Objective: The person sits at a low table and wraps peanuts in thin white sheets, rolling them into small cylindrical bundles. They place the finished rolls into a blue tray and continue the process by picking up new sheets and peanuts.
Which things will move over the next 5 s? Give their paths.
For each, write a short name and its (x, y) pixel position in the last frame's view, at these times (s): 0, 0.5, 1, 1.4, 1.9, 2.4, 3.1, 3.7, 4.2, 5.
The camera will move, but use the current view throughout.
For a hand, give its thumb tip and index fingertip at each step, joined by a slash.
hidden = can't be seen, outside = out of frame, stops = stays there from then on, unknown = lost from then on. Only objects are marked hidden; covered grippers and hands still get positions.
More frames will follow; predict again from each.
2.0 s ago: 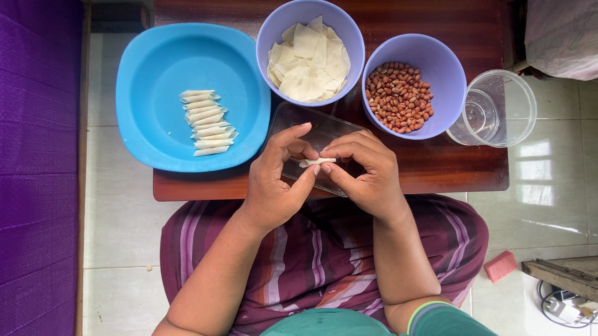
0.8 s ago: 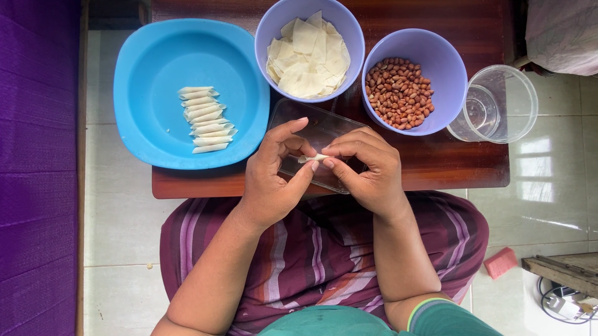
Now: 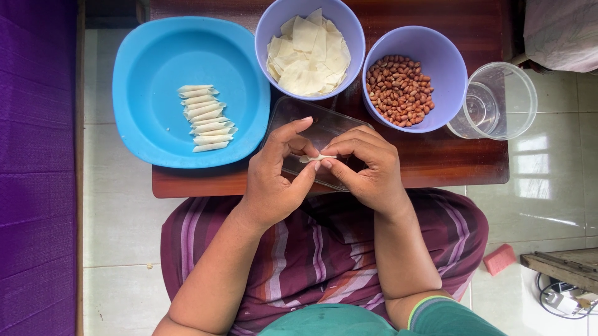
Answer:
small white rolled wrapper: (319, 158) (320, 165) (320, 179) (324, 190) (329, 194) (314, 196) (286, 188) (192, 111) (161, 68) (176, 69)
left hand: (316, 162)/(310, 120) (313, 166)/(310, 124) (315, 173)/(317, 132) (321, 181)/(322, 138) (325, 182)/(329, 146) (312, 172)/(300, 133) (302, 172)/(282, 122) (172, 98)/(168, 73) (174, 79)/(166, 55) (174, 88)/(182, 69)
right hand: (324, 157)/(325, 154) (321, 161)/(325, 158) (322, 168)/(327, 167) (327, 176)/(330, 175) (334, 180)/(337, 178) (322, 181)/(327, 173) (311, 167)/(312, 169) (227, 110)/(225, 107) (203, 73)/(207, 73) (211, 64)/(224, 76)

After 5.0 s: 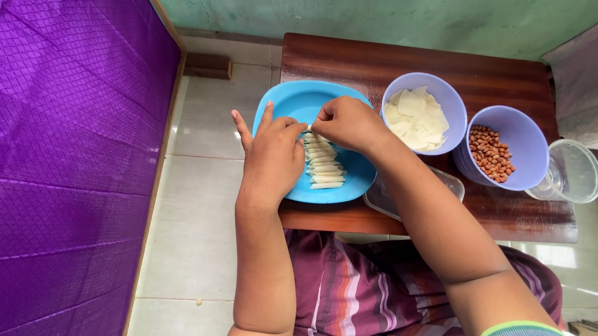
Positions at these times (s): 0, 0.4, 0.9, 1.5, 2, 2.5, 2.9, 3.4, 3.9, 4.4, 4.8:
left hand: (297, 141)/(305, 128) (299, 143)/(303, 130) (296, 141)/(304, 124) (297, 142)/(305, 129) (298, 144)/(304, 127) (295, 144)/(301, 126) (294, 148)/(299, 124) (308, 194)/(288, 137) (365, 259)/(340, 136) (442, 311)/(461, 163) (469, 292)/(481, 170)
right hand: (319, 126)/(324, 135) (323, 128)/(324, 133) (320, 130)/(318, 129) (319, 128)/(320, 130) (321, 119)/(315, 122) (327, 127)/(316, 114) (336, 158)/(321, 116) (345, 207)/(342, 129) (393, 234)/(399, 156) outside/(544, 221) (507, 327)/(569, 223)

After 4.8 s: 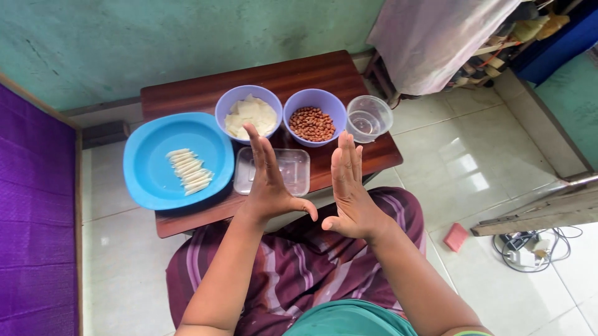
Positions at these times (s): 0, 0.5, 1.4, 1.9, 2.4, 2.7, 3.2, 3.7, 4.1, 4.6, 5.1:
left hand: (321, 223)/(261, 134) (332, 217)/(278, 136) (329, 215)/(259, 144) (315, 178)/(270, 129) (297, 143)/(275, 98) (301, 126)/(301, 94) (299, 130)/(299, 111) (299, 129)/(300, 117) (300, 126)/(301, 119) (304, 125)/(301, 121) (305, 121)/(303, 113)
right hand: (322, 233)/(333, 146) (334, 227)/(350, 144) (332, 220)/(372, 160) (313, 189)/(347, 134) (307, 131)/(303, 84) (317, 127)/(307, 96) (315, 126)/(310, 114) (314, 127)/(310, 116) (315, 124)/(312, 123) (317, 120)/(313, 123) (318, 118)/(314, 122)

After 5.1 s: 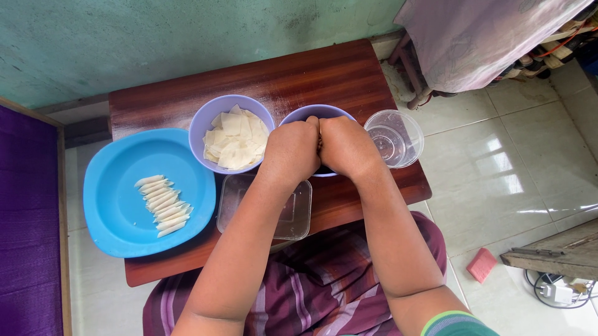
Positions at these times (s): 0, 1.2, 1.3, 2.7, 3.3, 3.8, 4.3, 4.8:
handful of peanuts: (320, 141) (315, 131) (314, 127) (313, 128) (313, 124) hidden hidden hidden
left hand: (311, 146)/(309, 135) (312, 141)/(308, 127) (309, 140)/(305, 127) (309, 140)/(316, 125) (308, 134)/(316, 119) (304, 149)/(307, 133) (301, 139)/(303, 132) (303, 127)/(304, 117)
right hand: (328, 143)/(323, 146) (318, 136)/(315, 137) (318, 133)/(313, 130) (320, 132)/(316, 129) (328, 133)/(313, 123) (324, 159)/(316, 140) (326, 146)/(319, 137) (326, 136)/(323, 133)

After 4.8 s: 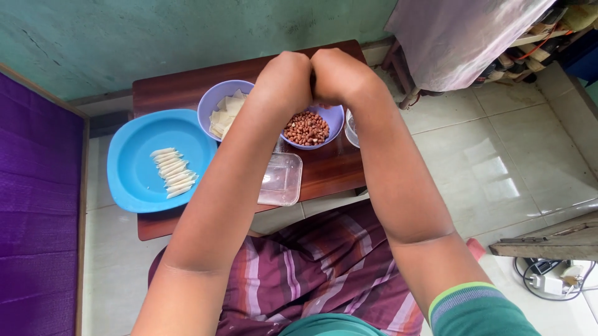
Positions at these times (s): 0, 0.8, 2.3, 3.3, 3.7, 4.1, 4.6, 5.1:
left hand: (302, 95)/(304, 87) (284, 114)/(282, 106) (301, 152)/(304, 150) (273, 158)/(274, 146) (229, 149)/(226, 136) (230, 146)/(226, 131) (226, 135)/(226, 125) (238, 134)/(233, 125)
right hand: (322, 100)/(321, 98) (313, 113)/(305, 99) (315, 134)/(312, 130) (290, 143)/(289, 138) (257, 145)/(256, 139) (256, 140)/(254, 136) (264, 114)/(264, 110) (258, 125)/(260, 122)

